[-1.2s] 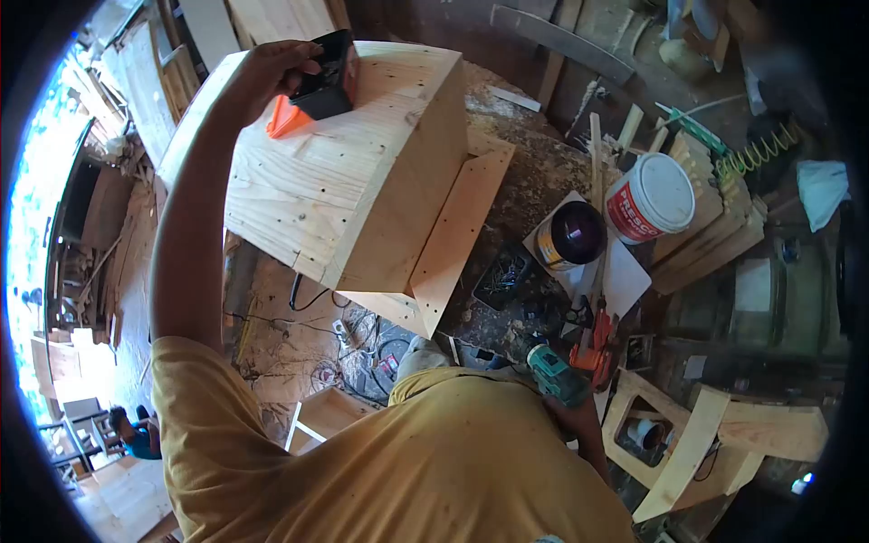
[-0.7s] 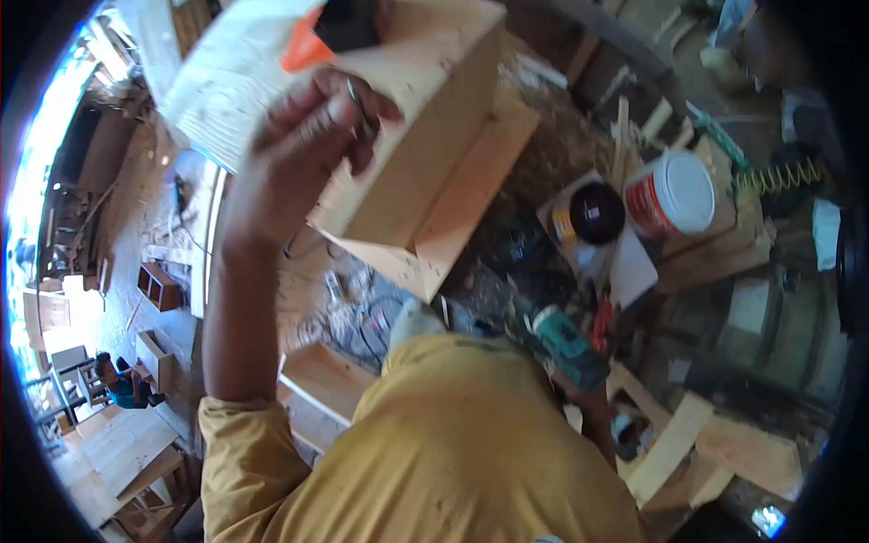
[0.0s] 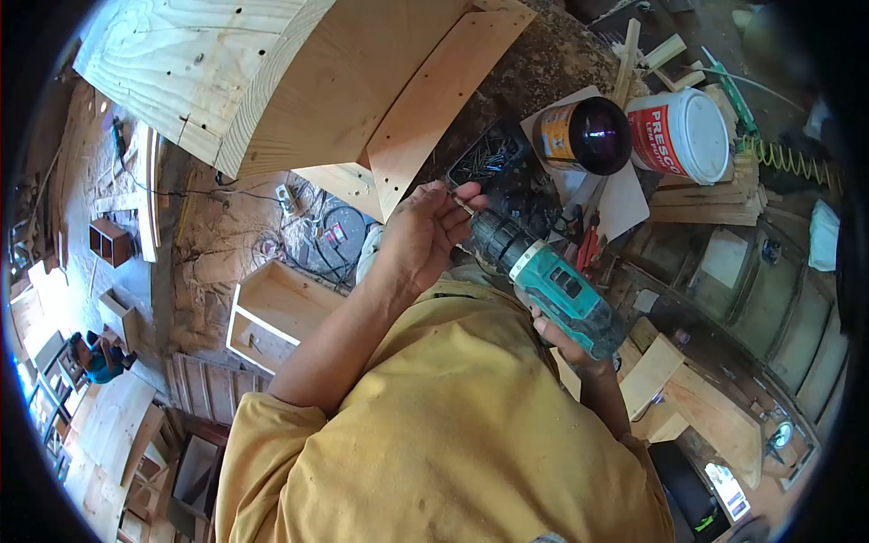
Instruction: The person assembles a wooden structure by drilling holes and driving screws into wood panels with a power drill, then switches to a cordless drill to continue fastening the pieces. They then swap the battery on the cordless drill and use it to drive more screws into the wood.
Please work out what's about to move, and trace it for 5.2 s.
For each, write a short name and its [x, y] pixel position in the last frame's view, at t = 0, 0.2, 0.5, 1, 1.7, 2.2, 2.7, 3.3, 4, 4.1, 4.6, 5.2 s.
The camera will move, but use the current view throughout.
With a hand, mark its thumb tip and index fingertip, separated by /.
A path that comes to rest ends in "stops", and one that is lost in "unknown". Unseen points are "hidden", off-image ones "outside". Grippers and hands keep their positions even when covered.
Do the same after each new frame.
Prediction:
teal cordless drill: [554, 286] [545, 282] [525, 278] [457, 191] [451, 167] [428, 139] [427, 136] [395, 146] [388, 150] [387, 150] [378, 151] [424, 151]
small metal screw: [455, 198] [447, 194] [421, 178] hidden hidden hidden hidden hidden hidden hidden hidden hidden
left hand: [436, 183]/[453, 187] [426, 180]/[440, 185] [419, 178]/[431, 183] [397, 147]/[412, 146] [390, 143]/[399, 139] [381, 185]/[349, 195] [398, 197]/[339, 191] [443, 149]/[438, 134] [442, 147]/[437, 133] [443, 148]/[439, 133] [427, 147]/[421, 140] [390, 239]/[383, 196]
right hand: [534, 322]/[539, 300] [525, 314]/[528, 293] [508, 299]/[513, 268] [451, 223]/[450, 200] [431, 196]/[432, 177] [427, 171]/[421, 159] [429, 170]/[425, 150] [461, 179]/[448, 137] [447, 172]/[442, 140] [445, 172]/[438, 137] [443, 173]/[430, 134] [440, 180]/[433, 142]

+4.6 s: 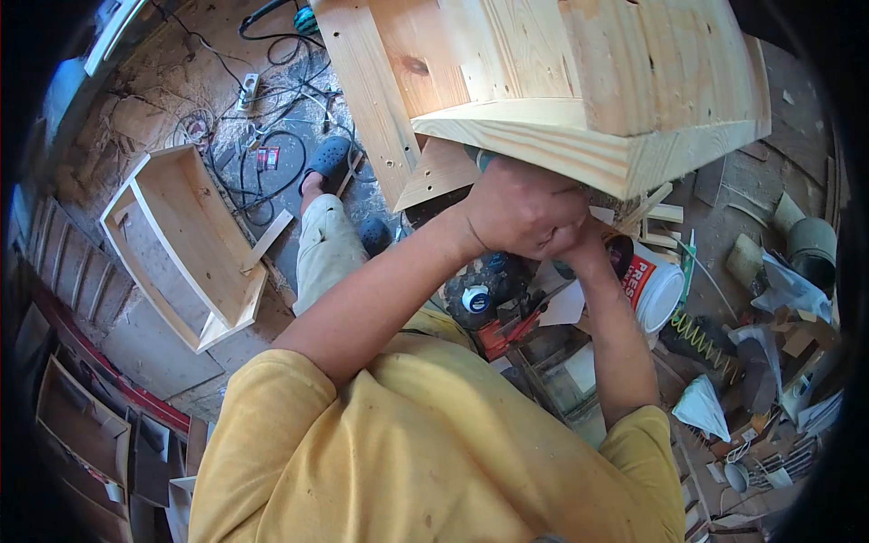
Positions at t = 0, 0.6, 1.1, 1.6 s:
teal cordless drill: [486, 162] [530, 203] [506, 358] [498, 350]
left hand: [566, 222]/[567, 213] [388, 232]/[420, 189] [367, 293]/[390, 246] [415, 163]/[398, 143]
right hand: [518, 226]/[532, 184] [527, 241]/[539, 200] [482, 377]/[496, 349] [475, 371]/[489, 351]

